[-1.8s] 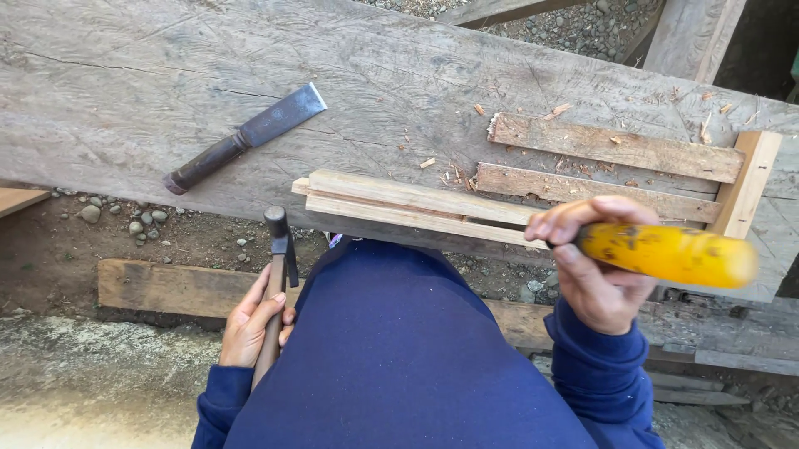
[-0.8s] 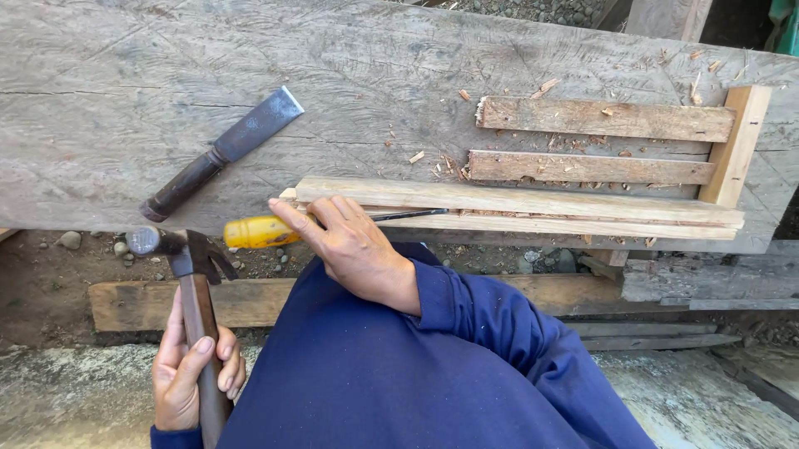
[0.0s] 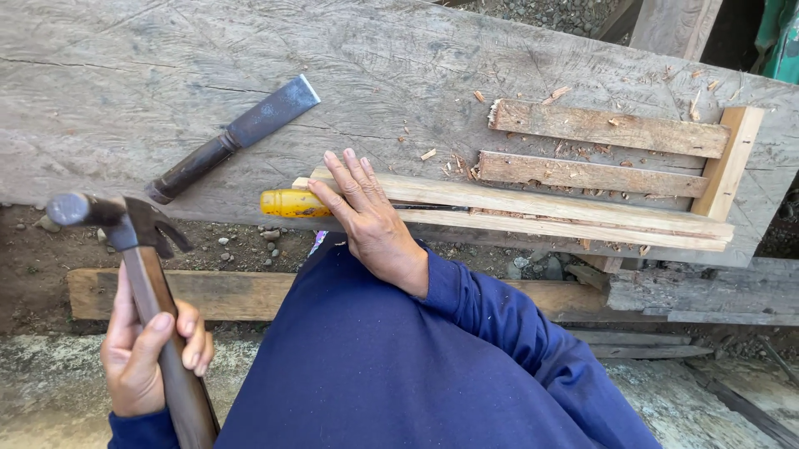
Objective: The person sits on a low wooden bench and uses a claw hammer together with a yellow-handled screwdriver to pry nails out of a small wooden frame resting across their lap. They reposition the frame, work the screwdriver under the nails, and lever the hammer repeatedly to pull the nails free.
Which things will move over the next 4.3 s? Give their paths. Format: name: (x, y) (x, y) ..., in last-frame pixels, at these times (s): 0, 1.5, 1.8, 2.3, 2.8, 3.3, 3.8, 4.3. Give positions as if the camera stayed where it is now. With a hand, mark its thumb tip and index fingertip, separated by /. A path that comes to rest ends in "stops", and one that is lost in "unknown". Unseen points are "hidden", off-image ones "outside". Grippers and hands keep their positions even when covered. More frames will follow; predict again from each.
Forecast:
claw hammer: (152, 297) (242, 278) (246, 265) (230, 277) (163, 280) (165, 286) (214, 300) (238, 270)
yellow-handled screwdriver: (331, 205) (332, 205) (333, 204) (331, 206) (334, 208) (332, 208) (330, 213) (336, 229)
left hand: (167, 318)/(132, 251) (248, 297)/(231, 234) (240, 290)/(210, 225) (242, 304)/(218, 238) (193, 300)/(161, 233) (191, 294)/(154, 232) (226, 324)/(201, 261) (258, 295)/(221, 236)
right hand: (346, 213)/(310, 180) (352, 213)/(313, 180) (350, 213)/(313, 178) (353, 217)/(313, 182) (350, 217)/(317, 184) (353, 219)/(316, 185) (349, 224)/(315, 190) (357, 240)/(330, 211)

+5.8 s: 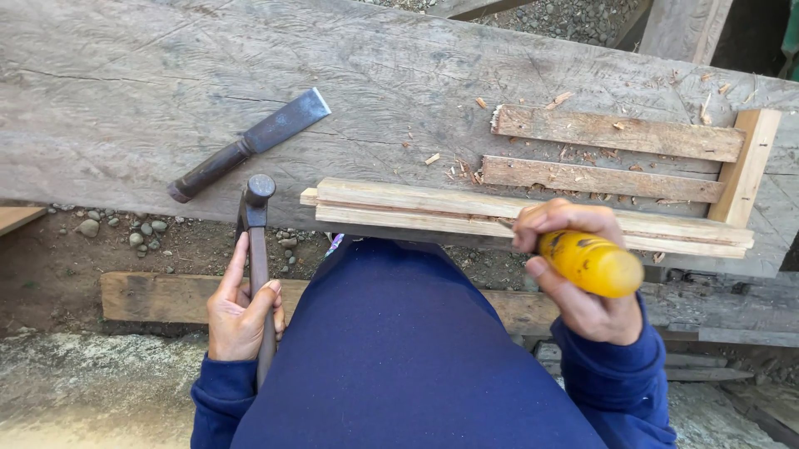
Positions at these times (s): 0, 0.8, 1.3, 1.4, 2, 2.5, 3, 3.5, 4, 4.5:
claw hammer: (258, 262) (260, 257) (259, 251) (259, 252) (261, 253) (263, 246) (255, 260) (210, 273) (214, 269) (197, 262)
yellow-handled screwdriver: (572, 253) (428, 250) (364, 233) (366, 230) (351, 231) (330, 240) (314, 214) (321, 204) stops
left hand: (277, 284)/(244, 232) (273, 272)/(250, 225) (271, 269)/(249, 224) (271, 269)/(249, 224) (273, 270)/(250, 226) (270, 272)/(249, 227) (267, 277)/(243, 232) (227, 294)/(192, 242) (235, 295)/(207, 237) (218, 284)/(189, 227)
right hand: (530, 265)/(552, 229) (440, 260)/(409, 207) (374, 247)/(338, 194) (375, 243)/(340, 191) (359, 243)/(325, 197) (337, 252)/(303, 207) (322, 222)/(284, 182) (329, 209)/(310, 180) stops

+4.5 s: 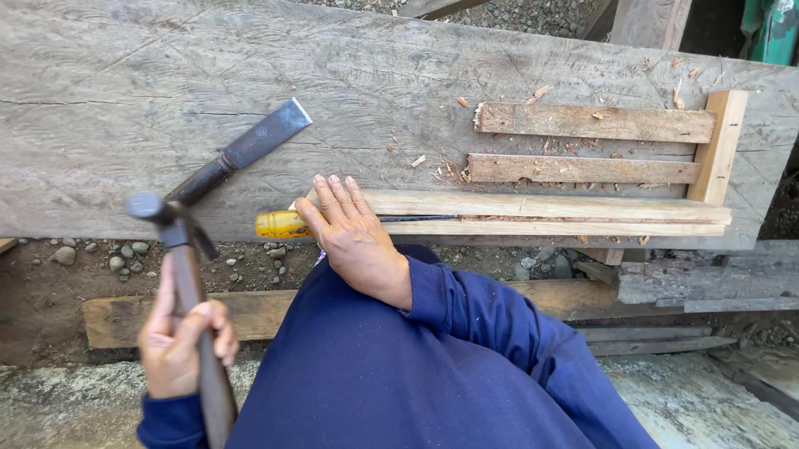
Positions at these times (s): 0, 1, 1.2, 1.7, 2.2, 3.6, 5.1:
claw hammer: (188, 289) (192, 287) (239, 295) (193, 285) (251, 290) (271, 269) (281, 226)
yellow-handled screwdriver: (315, 223) (319, 221) (318, 221) (318, 219) (317, 220) (692, 237) (599, 289)
left hand: (212, 310)/(178, 254) (223, 310)/(191, 251) (246, 320)/(224, 259) (220, 309)/(195, 248) (259, 305)/(239, 258) (283, 290)/(265, 246) (278, 258)/(279, 216)
right hand: (325, 227)/(302, 199) (328, 225)/(304, 195) (328, 226)/(304, 195) (330, 224)/(305, 193) (329, 226)/(306, 195) (673, 239)/(697, 215) (589, 333)/(578, 243)

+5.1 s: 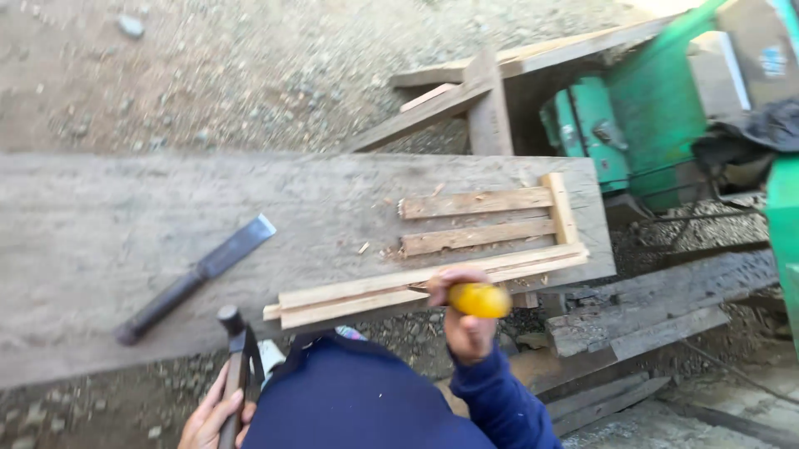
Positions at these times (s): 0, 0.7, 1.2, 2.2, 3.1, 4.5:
claw hammer: (237, 372) (251, 360) (247, 362) (275, 361) (285, 374) (242, 369)
yellow-handled screwdriver: (467, 297) (365, 355) (376, 364) (536, 368) (548, 355) (441, 374)
left hand: (237, 403)/(234, 365) (243, 372)/(257, 346) (242, 368)/(256, 358) (294, 359)/(281, 356) (306, 367)/(289, 367) (242, 382)/(246, 385)
right hand: (469, 322)/(448, 278) (342, 353)/(358, 337) (349, 365)/(367, 349) (508, 363)/(513, 358) (518, 353)/(524, 351) (412, 356)/(420, 348)

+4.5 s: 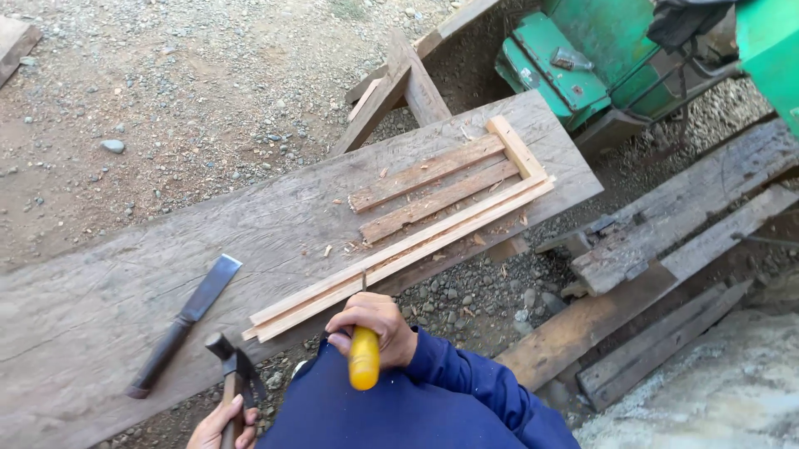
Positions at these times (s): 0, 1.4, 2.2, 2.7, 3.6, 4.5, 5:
claw hammer: (233, 387) (208, 419) (215, 420) (209, 435) (239, 381) (255, 386) (252, 403)
yellow-handled screwdriver: (365, 343) (263, 324) (270, 317) (275, 318) (285, 317) stops
left hand: (236, 399)/(243, 399) (205, 400)/(223, 408) (212, 405)/(231, 401) (208, 437)/(221, 406) (246, 400)/(199, 371) (260, 409)/(218, 381) (271, 417)/(231, 384)
right hand: (333, 334)/(335, 325) (245, 360)/(245, 313) (254, 348)/(254, 311) (266, 346)/(261, 311) (279, 345)/(274, 313) (282, 344)/(278, 314) (285, 343)/(280, 314)

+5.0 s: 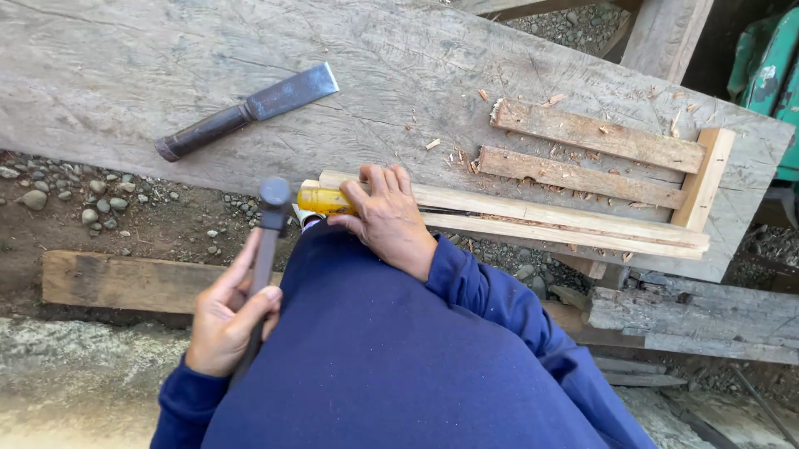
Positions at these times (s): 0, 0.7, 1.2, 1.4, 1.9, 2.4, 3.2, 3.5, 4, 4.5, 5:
claw hammer: (263, 266) (256, 258) (270, 256) (187, 254) (230, 263) (242, 256) (286, 269) (286, 268) (287, 260) stops
yellow-handled screwdriver: (351, 203) (351, 203) (351, 202) (351, 202) (351, 207) (348, 177) (395, 223) (634, 237) (726, 266) (598, 227) (630, 250)
left hand: (274, 292)/(253, 230) (255, 287)/(226, 225) (272, 280)/(250, 218) (224, 276)/(187, 212) (249, 290)/(224, 230) (258, 281)/(234, 227) (305, 284)/(268, 240) (304, 269)/(263, 231) (300, 262)/(265, 222) (299, 262)/(276, 217) (299, 265)/(277, 217)
right hand: (330, 224)/(344, 189) (330, 222)/(345, 190) (331, 221)/(345, 189) (331, 221)/(344, 188) (333, 223)/(351, 195) (343, 194)/(353, 169) (402, 236)/(404, 207) (588, 220)/(593, 221) (774, 264)/(697, 243) (576, 236)/(560, 203) (617, 233)/(600, 216)

